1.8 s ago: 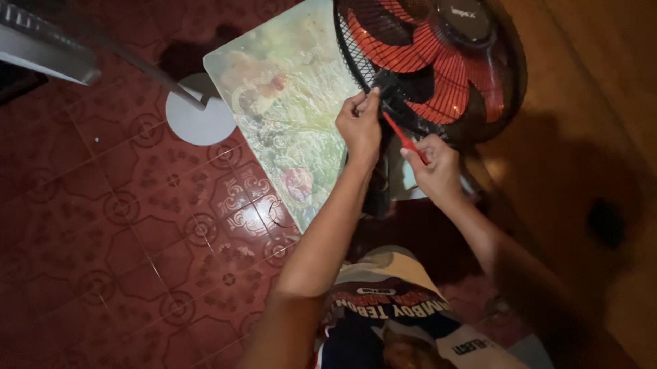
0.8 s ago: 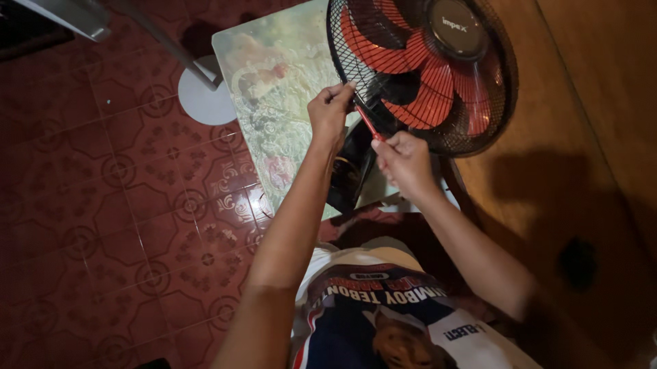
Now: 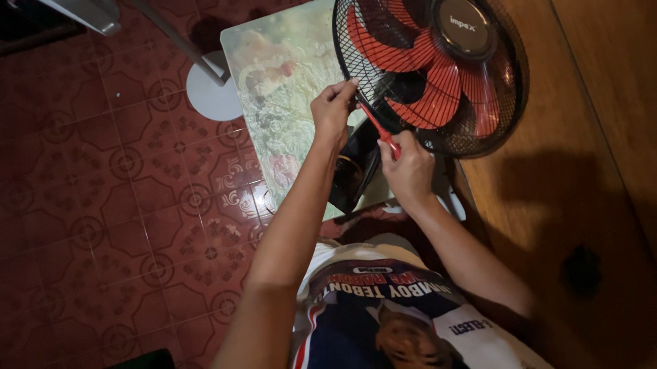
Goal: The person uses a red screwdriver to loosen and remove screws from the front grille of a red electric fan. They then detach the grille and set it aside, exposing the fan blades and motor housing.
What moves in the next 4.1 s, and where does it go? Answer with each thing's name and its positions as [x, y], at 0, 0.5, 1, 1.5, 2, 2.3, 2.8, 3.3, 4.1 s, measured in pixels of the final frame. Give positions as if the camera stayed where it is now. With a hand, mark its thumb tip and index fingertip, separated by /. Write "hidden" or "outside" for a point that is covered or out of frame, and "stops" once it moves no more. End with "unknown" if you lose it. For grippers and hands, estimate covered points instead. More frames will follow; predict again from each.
right hand: [381, 142]/[393, 145] [379, 134]/[383, 149] [388, 140]/[401, 144] [379, 143]/[401, 147] [391, 134]/[387, 153] [391, 129]/[401, 139] [392, 134]/[405, 131] [392, 133]/[404, 129] [389, 132]/[399, 126]

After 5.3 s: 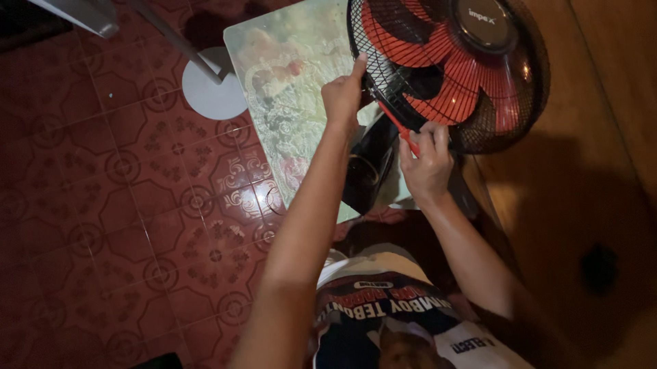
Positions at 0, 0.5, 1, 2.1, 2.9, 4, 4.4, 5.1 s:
left hand: [363, 59]/[364, 83] [366, 61]/[358, 72] [365, 63]/[355, 70] [366, 65]/[355, 74] [366, 64]/[361, 74] [366, 68]/[360, 80] [365, 69]/[363, 83] [354, 71]/[356, 83]
right hand: [404, 138]/[413, 137] [403, 136]/[412, 133] [406, 132]/[412, 129] [401, 132]/[407, 134] [392, 131]/[402, 131] [390, 130]/[402, 129] stops

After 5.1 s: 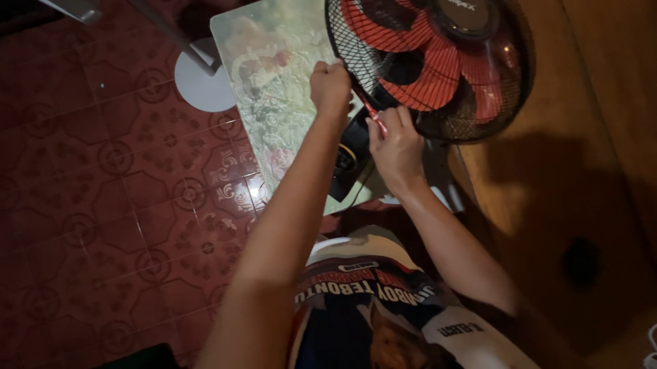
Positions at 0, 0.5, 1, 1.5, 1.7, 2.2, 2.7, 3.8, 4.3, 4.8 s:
red screwdriver: [373, 113] [367, 114] [362, 114] [374, 117] [376, 118] [384, 130] [377, 130] [367, 120] [371, 126] [365, 119]
left hand: [338, 62]/[340, 75] [330, 64]/[332, 79] [331, 69]/[330, 84] [343, 90]/[337, 77] [346, 92]/[341, 78] [350, 98]/[347, 85] [338, 97]/[344, 84] [335, 94]/[339, 83] stops
right hand: [370, 120]/[380, 119] [364, 122]/[377, 121] [362, 126]/[374, 121] [374, 128]/[388, 126] [377, 130]/[390, 127] [385, 147]/[398, 138] [376, 138]/[388, 139] [374, 128]/[379, 142] [370, 135]/[382, 141] [371, 123]/[372, 143]

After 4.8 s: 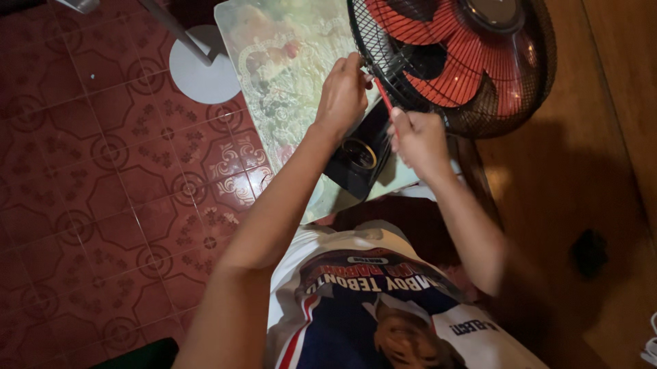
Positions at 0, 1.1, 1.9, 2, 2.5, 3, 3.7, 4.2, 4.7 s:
red screwdriver: [388, 105] [397, 121] [392, 105] [389, 109] [393, 110] [389, 103] [397, 109] [395, 115] [396, 109]
right hand: [395, 109]/[394, 129] [402, 110]/[395, 135] [397, 116]/[403, 128] [396, 112]/[391, 132] [390, 121]/[402, 123] [396, 114]/[404, 120] [403, 122]/[409, 122] [399, 115]/[393, 125] [398, 120]/[411, 118]

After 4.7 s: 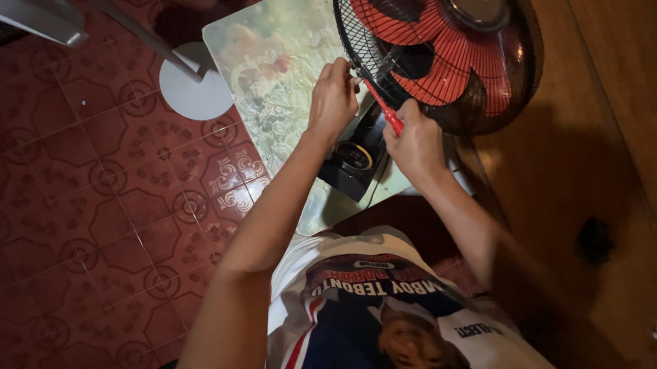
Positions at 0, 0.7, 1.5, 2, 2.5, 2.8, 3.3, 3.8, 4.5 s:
red screwdriver: [386, 110] [384, 115] [381, 97] [386, 107] [381, 98] [377, 109] [372, 103] [382, 105] [377, 116]
right hand: [389, 120]/[401, 118] [388, 108]/[395, 119] [392, 120]/[395, 111] [425, 94]/[414, 111] [393, 118]/[397, 110] [382, 117]/[390, 121] [382, 115]/[391, 129] [386, 122]/[399, 122] [388, 111]/[379, 128]

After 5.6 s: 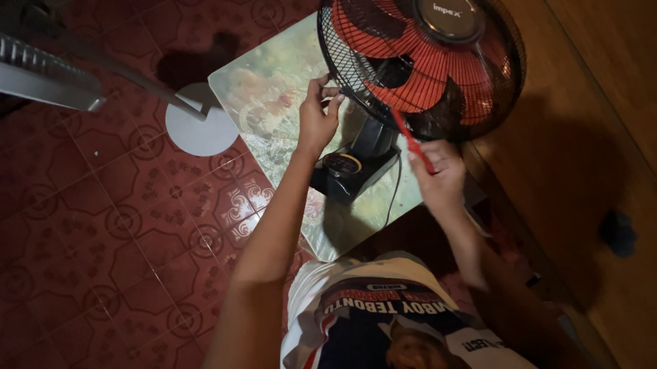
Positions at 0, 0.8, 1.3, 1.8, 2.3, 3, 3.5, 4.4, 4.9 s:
red screwdriver: [413, 144] [443, 69] [398, 83] [397, 64] [380, 49] hidden hidden hidden hidden
left hand: [340, 95]/[329, 80] [339, 96]/[328, 78] [339, 96]/[330, 78] [342, 95]/[332, 78] [351, 91]/[340, 73] [352, 96]/[343, 74] [350, 93]/[342, 73] [363, 99]/[354, 79] [360, 100]/[351, 81]
right hand: [412, 155]/[417, 154] [431, 78]/[440, 78] [399, 99]/[402, 88] [396, 86]/[399, 62] [391, 66]/[387, 48] [554, 121]/[560, 116] [546, 78]/[574, 70] [501, 6]/outside [500, 5]/outside

